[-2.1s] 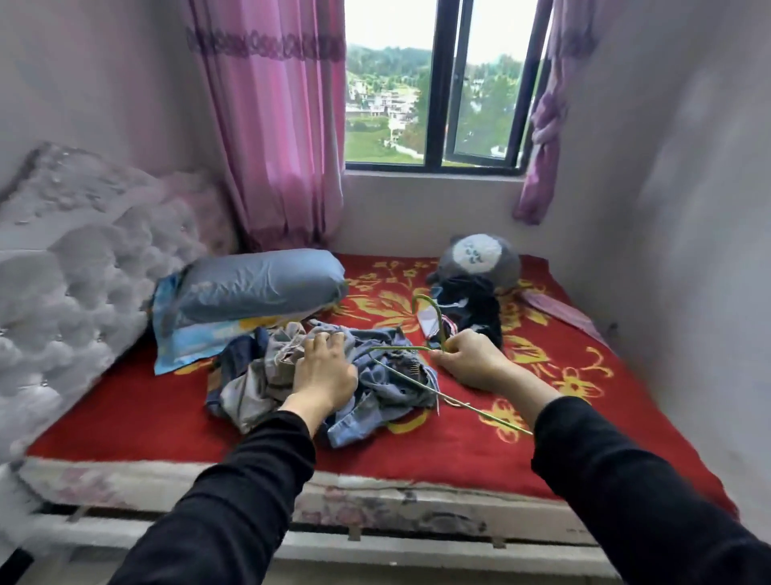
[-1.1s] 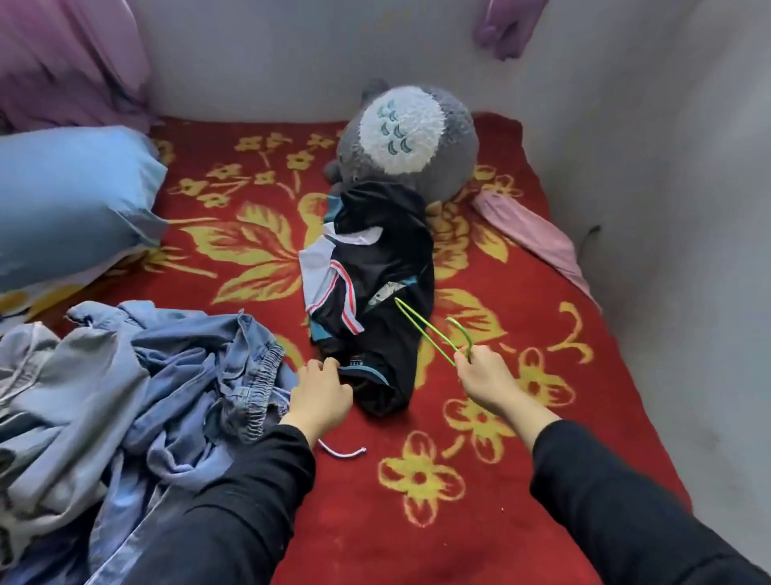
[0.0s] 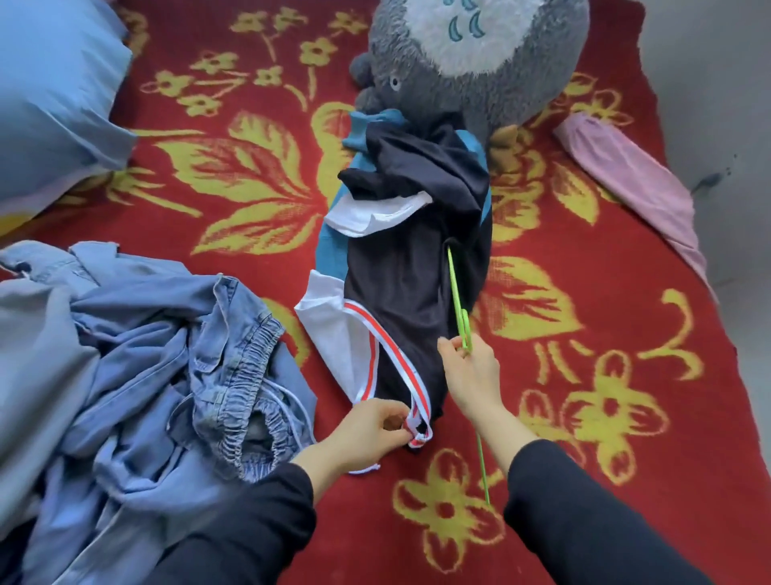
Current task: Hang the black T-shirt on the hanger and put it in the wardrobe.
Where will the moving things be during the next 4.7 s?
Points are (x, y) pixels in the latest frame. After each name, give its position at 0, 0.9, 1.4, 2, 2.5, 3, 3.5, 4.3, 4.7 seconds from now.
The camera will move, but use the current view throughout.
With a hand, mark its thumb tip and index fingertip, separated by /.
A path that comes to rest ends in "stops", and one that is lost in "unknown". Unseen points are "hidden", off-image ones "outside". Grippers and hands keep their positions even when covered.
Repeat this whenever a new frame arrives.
green wire hanger: (465, 350) (498, 356) (649, 287) outside hidden hidden hidden hidden hidden
black T-shirt with white sleeves: (398, 289) (423, 303) (488, 363) (428, 524) (438, 413) (277, 565) hidden outside hidden
left hand: (413, 433)/(403, 440) (445, 272)/(428, 285) unknown
right hand: (445, 341)/(448, 357) (447, 347)/(481, 361) (617, 273)/(615, 312) outside unknown

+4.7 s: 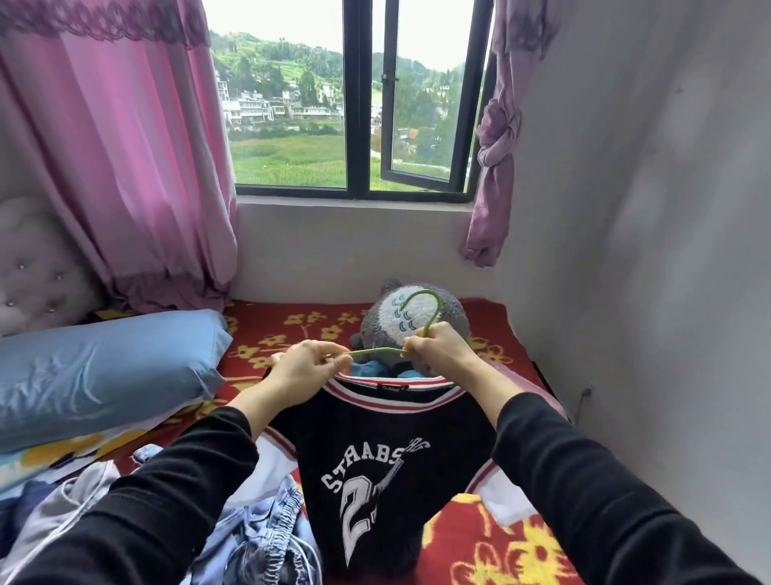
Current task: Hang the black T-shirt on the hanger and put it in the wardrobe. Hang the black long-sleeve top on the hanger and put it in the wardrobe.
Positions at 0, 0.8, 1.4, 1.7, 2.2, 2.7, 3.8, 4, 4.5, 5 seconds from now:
green wire hanger: (400, 355) (300, 255) outside hidden hidden hidden hidden hidden hidden hidden
black T-shirt with white sleeves: (379, 464) (326, 414) outside outside hidden hidden hidden hidden hidden hidden
left hand: (351, 354)/(354, 357) (217, 272)/(221, 275) outside unknown
right hand: (406, 341)/(409, 361) (375, 245)/(399, 268) (48, 472)/(77, 450) unknown

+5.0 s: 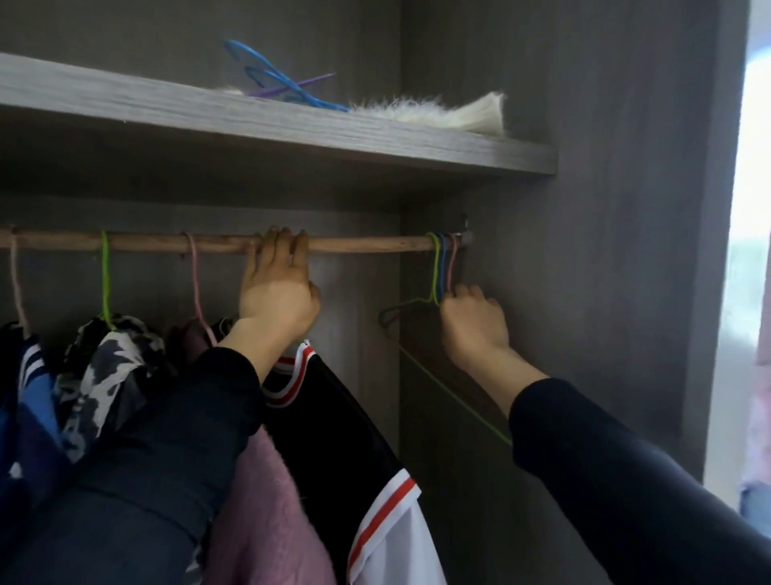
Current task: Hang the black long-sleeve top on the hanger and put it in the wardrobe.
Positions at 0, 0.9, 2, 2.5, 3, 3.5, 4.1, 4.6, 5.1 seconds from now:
green wire hanger: (282, 323) (269, 260) hidden hidden hidden hidden hidden hidden hidden
black T-shirt with white sleeves: (343, 464) (351, 488) hidden hidden hidden hidden hidden hidden hidden
green wire hanger: (436, 326) (418, 389) hidden hidden hidden hidden hidden hidden hidden
left hand: (307, 281)/(297, 226) (341, 302)/(317, 246) unknown
right hand: (451, 322)/(447, 294) (432, 357)/(419, 354) unknown

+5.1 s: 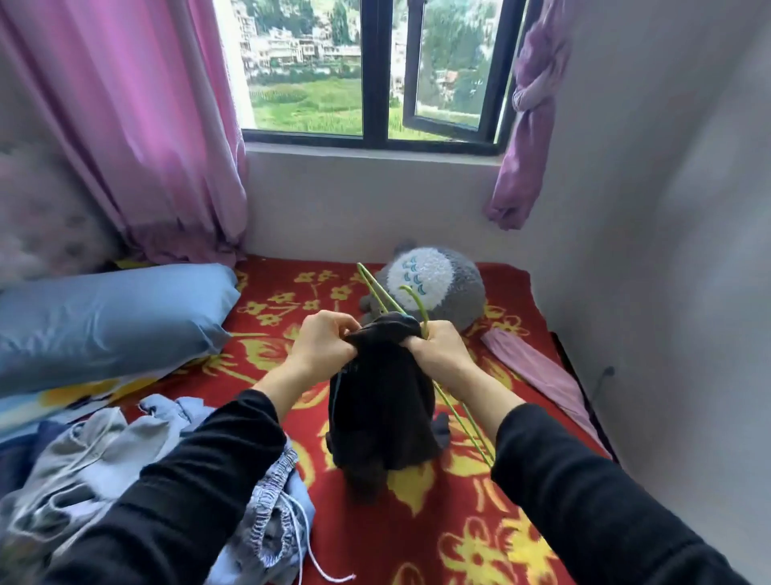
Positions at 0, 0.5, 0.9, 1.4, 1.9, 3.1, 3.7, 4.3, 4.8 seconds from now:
black and teal long-sleeve top: (383, 398) (424, 393) (433, 415) (399, 439) (381, 459) (409, 462) (415, 459) (383, 415) (199, 478)
green wire hanger: (428, 356) (538, 322) (571, 366) (514, 335) (447, 324) (443, 351) (452, 353) (402, 243) outside
left hand: (351, 350)/(364, 343) (339, 322)/(349, 322) (390, 270)/(386, 277) (389, 309)/(403, 315) (369, 333)/(384, 342) (389, 376)/(383, 357) (376, 357)/(376, 364) (306, 260)/(295, 279) outside
right hand: (400, 339)/(408, 352) (521, 256)/(524, 266) (547, 302)/(549, 314) (548, 277)/(521, 306) (496, 318)/(481, 339) (454, 347)/(459, 365) (477, 361)/(481, 363) (479, 263)/(487, 274) (159, 201)/(189, 198)

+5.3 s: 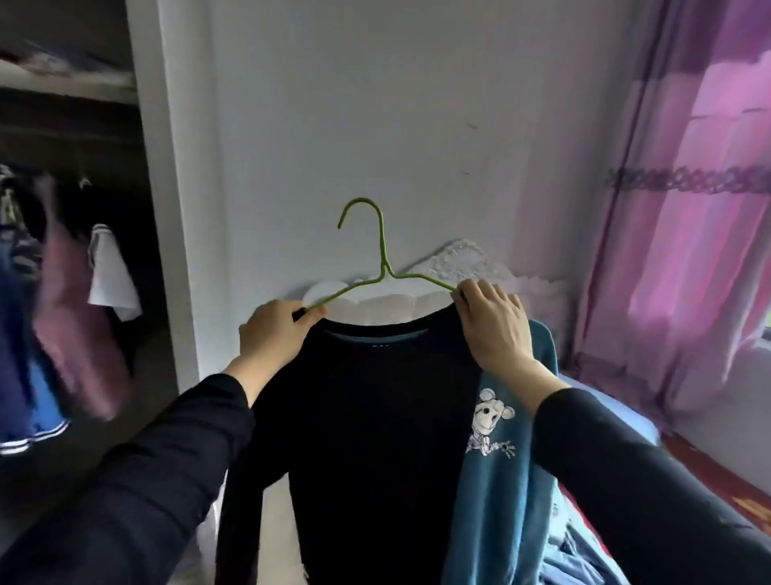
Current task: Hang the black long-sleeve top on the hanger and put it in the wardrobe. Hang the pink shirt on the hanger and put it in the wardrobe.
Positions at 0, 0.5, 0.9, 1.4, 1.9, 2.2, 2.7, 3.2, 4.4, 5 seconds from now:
black T-shirt with white sleeves: (102, 265) (102, 265) (102, 265) (102, 265) (100, 257) (92, 239) (79, 229) stops
black and teal long-sleeve top: (398, 452) (180, 392) (159, 372) (132, 317) (118, 278) (108, 238) (128, 232) (114, 248) stops
green wire hanger: (385, 282) (185, 274) (148, 284) (126, 247) (126, 210) (119, 170) (119, 173) (127, 178) stops
blue wire hanger: hidden hidden (182, 194) (182, 194) (182, 194) (182, 194) (182, 194) (178, 183) (138, 198) (151, 287)
left hand: (325, 302)/(301, 333) (131, 283)/(126, 302) (111, 298)/(121, 296) (101, 241)/(115, 223) (98, 221)/(102, 225) (93, 194)/(105, 191) (101, 184)/(96, 152) (125, 152)/(120, 126) (126, 176)/(120, 149) (126, 227)/(137, 211)
right hand: (457, 295)/(464, 297) (194, 262)/(205, 279) (150, 281)/(155, 288) (136, 248)/(129, 250) (128, 209)/(130, 213) (123, 170)/(121, 174) (124, 177)/(122, 181) (170, 174)/(178, 166) (137, 176)/(140, 186) (145, 262)/(144, 269)

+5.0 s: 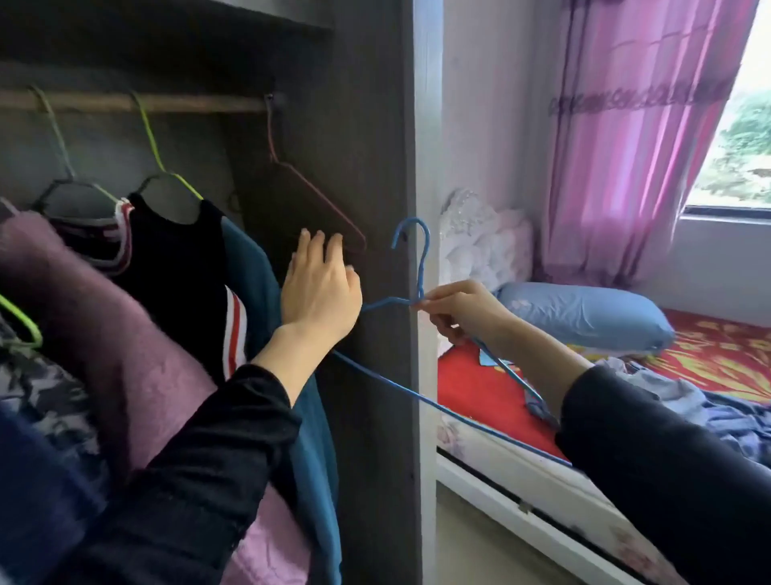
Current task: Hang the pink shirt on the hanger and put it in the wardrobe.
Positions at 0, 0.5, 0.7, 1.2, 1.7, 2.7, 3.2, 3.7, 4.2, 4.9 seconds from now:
blue wire hanger: (419, 347) outside outside outside outside outside outside outside outside outside
left hand: (344, 263)/(331, 230) (643, 428)/(615, 386) outside outside outside outside outside outside outside outside
right hand: (421, 309)/(419, 322) outside outside outside outside outside outside outside outside outside

